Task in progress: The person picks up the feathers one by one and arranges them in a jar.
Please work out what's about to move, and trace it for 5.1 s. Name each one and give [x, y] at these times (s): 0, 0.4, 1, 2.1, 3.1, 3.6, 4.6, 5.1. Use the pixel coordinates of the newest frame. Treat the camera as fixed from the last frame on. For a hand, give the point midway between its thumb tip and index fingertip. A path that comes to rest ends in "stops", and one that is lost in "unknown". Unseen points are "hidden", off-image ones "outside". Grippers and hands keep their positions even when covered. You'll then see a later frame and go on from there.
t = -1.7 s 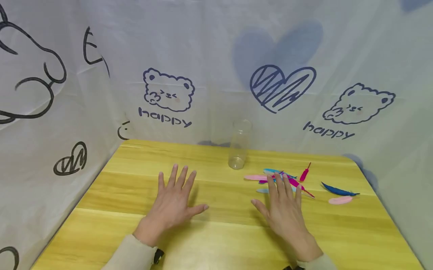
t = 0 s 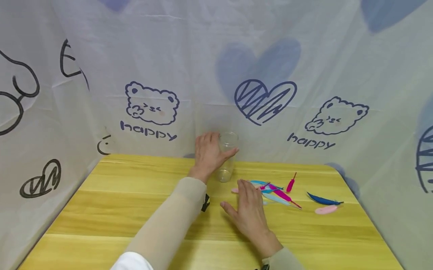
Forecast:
clear plastic jar: [227, 157] [221, 161] [213, 182] [212, 207] stops
light blue feather: [265, 203] [265, 203] [265, 203] [265, 203] [265, 203] [265, 203] [265, 203] [244, 200]
left hand: [226, 142] [222, 147] [214, 168] [212, 195] stops
right hand: [229, 189] [226, 191] [218, 196] [212, 213] [213, 214] [212, 214] [245, 199] [255, 203]

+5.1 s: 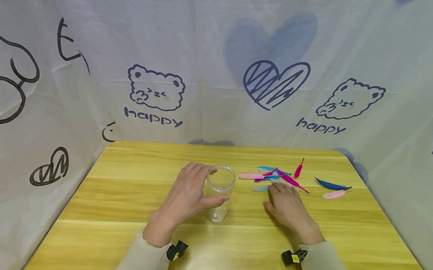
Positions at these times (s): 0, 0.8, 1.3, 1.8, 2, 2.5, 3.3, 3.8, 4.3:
right hand: [263, 190] [260, 195] [260, 193] [263, 189] [262, 189] [262, 190] [265, 193] [266, 188] [266, 181]

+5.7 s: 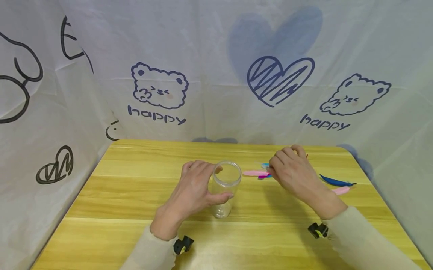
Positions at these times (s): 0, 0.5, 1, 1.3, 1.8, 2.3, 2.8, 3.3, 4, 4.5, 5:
light blue feather: [266, 170] [261, 162] [248, 151] [238, 148] [226, 155] [224, 165] [225, 164] hidden hidden hidden hidden
right hand: [266, 164] [263, 161] [251, 152] [242, 151] [229, 160] [227, 163] [229, 163] [229, 163] [229, 163] [245, 151] [266, 157]

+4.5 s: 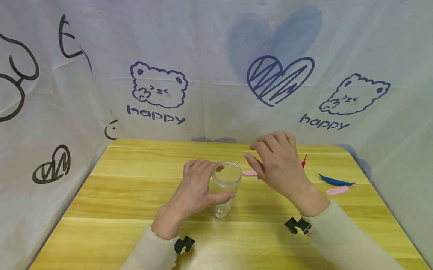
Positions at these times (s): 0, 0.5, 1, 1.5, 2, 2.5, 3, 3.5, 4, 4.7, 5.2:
light blue feather: hidden hidden [284, 179] [284, 179] [284, 180] [268, 186] [255, 192] stops
right hand: [245, 151] [266, 156] [278, 171] [280, 183] [277, 189] [266, 194] [256, 200] [263, 186] [260, 186] stops

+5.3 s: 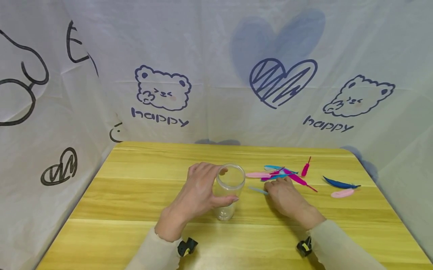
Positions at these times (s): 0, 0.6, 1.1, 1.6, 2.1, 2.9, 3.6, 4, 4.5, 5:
light blue feather: [259, 191] [259, 189] [258, 187] [255, 185] [255, 181] [251, 152] [233, 138] [221, 153] [225, 161] [224, 161]
right hand: [264, 191] [265, 184] [264, 186] [262, 183] [261, 180] [256, 156] [235, 150] [226, 160] [228, 165] [228, 166]

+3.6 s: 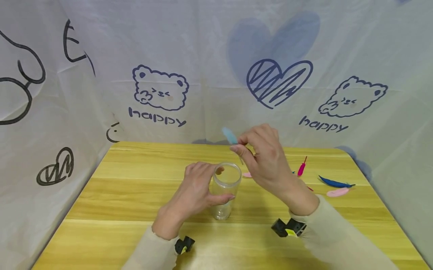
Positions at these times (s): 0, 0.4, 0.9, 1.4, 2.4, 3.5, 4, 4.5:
light blue feather: [231, 137] [219, 152] [222, 160] [222, 161] [221, 191] stops
right hand: [232, 149] [224, 158] [226, 164] [225, 165] [224, 165] [256, 169] [272, 179] [283, 185]

